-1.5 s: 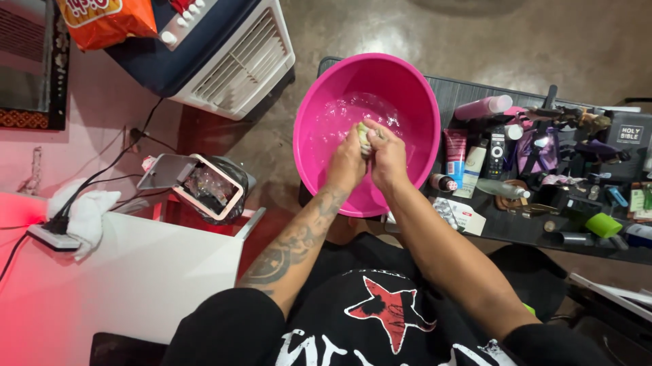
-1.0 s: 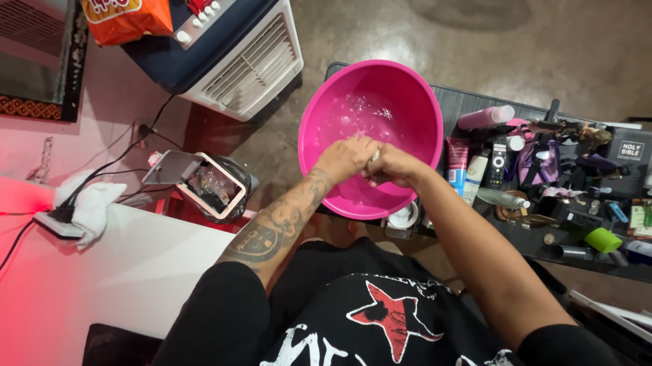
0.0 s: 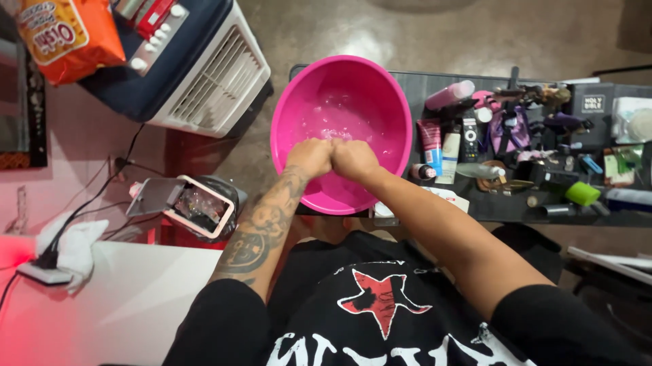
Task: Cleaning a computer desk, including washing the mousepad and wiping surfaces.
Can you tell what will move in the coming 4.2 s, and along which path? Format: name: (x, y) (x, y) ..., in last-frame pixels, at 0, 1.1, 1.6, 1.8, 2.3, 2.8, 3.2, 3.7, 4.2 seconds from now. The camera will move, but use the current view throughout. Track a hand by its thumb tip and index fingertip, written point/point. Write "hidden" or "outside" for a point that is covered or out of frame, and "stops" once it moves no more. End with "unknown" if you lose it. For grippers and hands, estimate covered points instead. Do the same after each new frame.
yellow-green patterned cloth: hidden (353, 162) (341, 166) (342, 169) (345, 175) (414, 204) (556, 274) (628, 285) outside
left hand: (325, 160)/(326, 157) (342, 163)/(347, 142) (340, 173)/(336, 174) (339, 176)/(343, 179) (337, 175)/(337, 156) (394, 197)/(402, 190) (560, 267)/(561, 264) (651, 301)/(642, 290) outside
right hand: (336, 156)/(337, 150) (349, 182)/(359, 178) (347, 170)/(351, 161) (339, 168)/(350, 161) (349, 191)/(354, 166) (456, 200)/(452, 191) (566, 280)/(558, 270) (639, 306)/(616, 289) outside

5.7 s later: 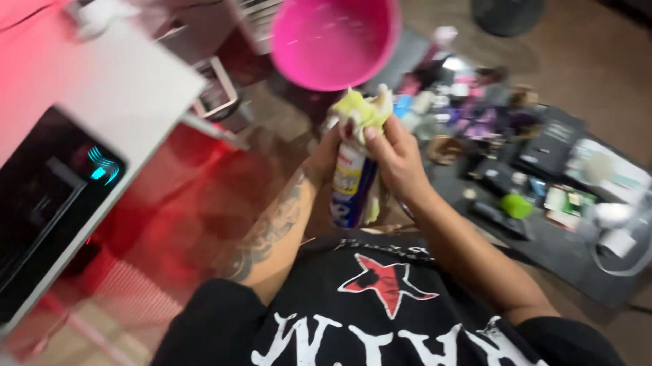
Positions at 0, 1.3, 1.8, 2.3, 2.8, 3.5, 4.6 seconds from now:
yellow-green patterned cloth: (362, 112) (164, 180) (144, 275) outside outside outside outside
blue spray can with red cap: (351, 181) (198, 200) (142, 308) outside outside outside outside
left hand: (343, 116)/(372, 118) (138, 209)/(163, 201) outside/(65, 344) outside outside outside outside
right hand: (370, 130)/(365, 110) (174, 188)/(161, 178) (139, 278)/(142, 280) outside outside outside outside

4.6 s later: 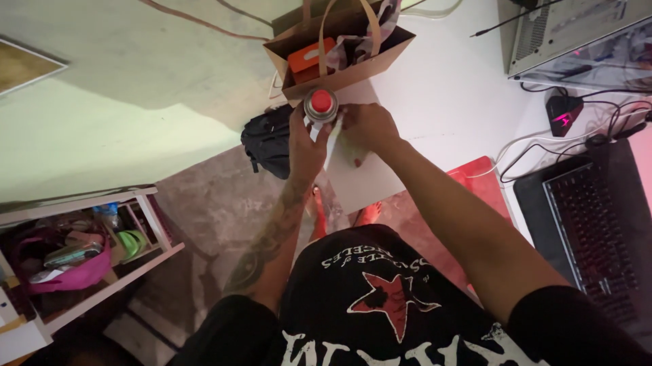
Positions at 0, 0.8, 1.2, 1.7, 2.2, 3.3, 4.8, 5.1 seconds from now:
yellow-green patterned cloth: (354, 142) (400, 174) (463, 275) outside outside outside outside outside
left hand: (329, 126)/(305, 102) (389, 178)/(390, 159) (466, 265)/(466, 261) outside outside outside outside outside
right hand: (345, 122)/(343, 114) (398, 178)/(415, 152) (474, 279)/(492, 275) outside outside outside outside outside

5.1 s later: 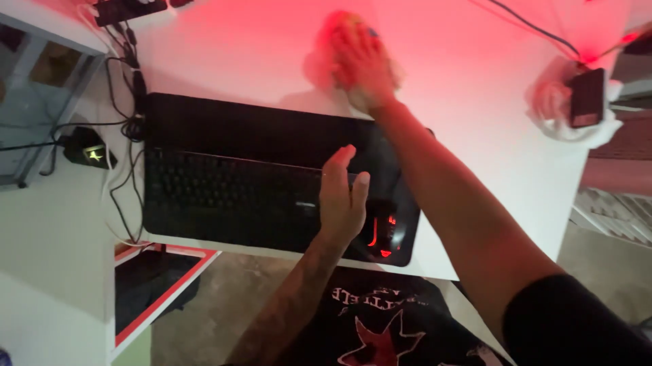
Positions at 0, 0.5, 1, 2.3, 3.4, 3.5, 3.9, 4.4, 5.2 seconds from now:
yellow-green patterned cloth: (354, 53) (426, 62) (492, 218) (33, 326) (43, 263) (31, 240) (4, 230) outside (58, 316)
left hand: (365, 175)/(350, 149) (381, 162)/(374, 139) (464, 267)/(473, 239) outside outside/(15, 358) outside/(20, 359) outside/(29, 355) outside/(30, 356) outside
right hand: (331, 82)/(330, 46) (398, 81)/(398, 45) (464, 229)/(482, 204) (33, 352)/(8, 339) (50, 284)/(18, 265) (31, 259)/(1, 239) (8, 258)/outside outside (81, 321)/(68, 302)

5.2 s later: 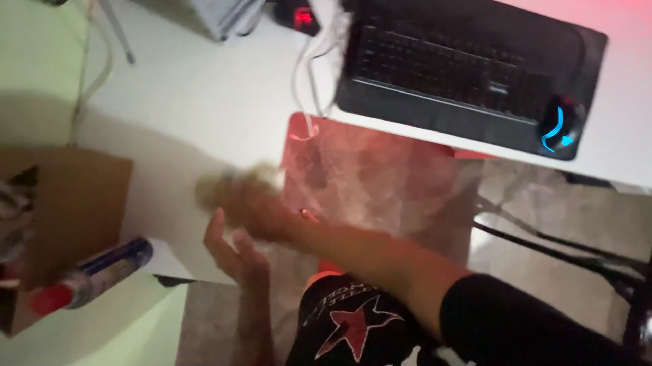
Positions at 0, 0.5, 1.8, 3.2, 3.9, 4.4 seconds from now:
yellow-green patterned cloth: (236, 190) (446, 237) (629, 56) (630, 38) (643, 50) (635, 70)
left hand: (238, 233)/(218, 214) (420, 249)/(411, 232) (586, 70)/(587, 46) (585, 81)/(567, 45) (580, 63)/(576, 48) (578, 61)/(574, 47)
right hand: (258, 200)/(249, 176) (450, 229)/(443, 223) (608, 72)/(618, 51) (613, 59)/(613, 38) (620, 64)/(620, 46) (616, 87)/(614, 65)

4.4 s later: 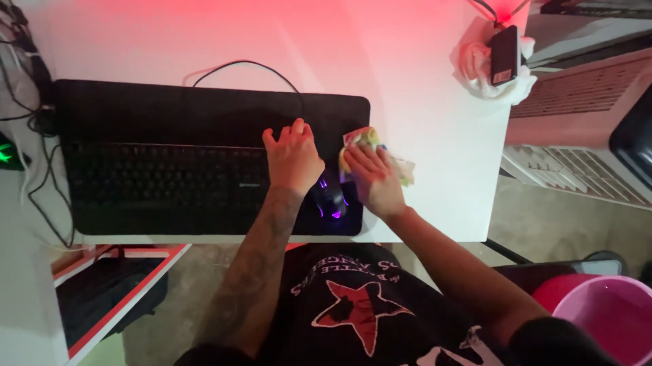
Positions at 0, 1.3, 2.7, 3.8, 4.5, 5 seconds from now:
yellow-green patterned cloth: (371, 155) (369, 189) (358, 216) (331, 121) (325, 123) (322, 114)
black LED gaming mouse: (330, 196) (330, 196) (311, 78) (260, 113) stops
left hand: (309, 152)/(307, 134) (331, 173)/(327, 171) (306, 90)/(300, 64) (324, 264)/(328, 231) stops
right hand: (357, 174)/(347, 153) (356, 203)/(358, 181) (342, 228)/(336, 209) (314, 145)/(305, 121) (308, 144)/(298, 119) (309, 127)/(303, 111)

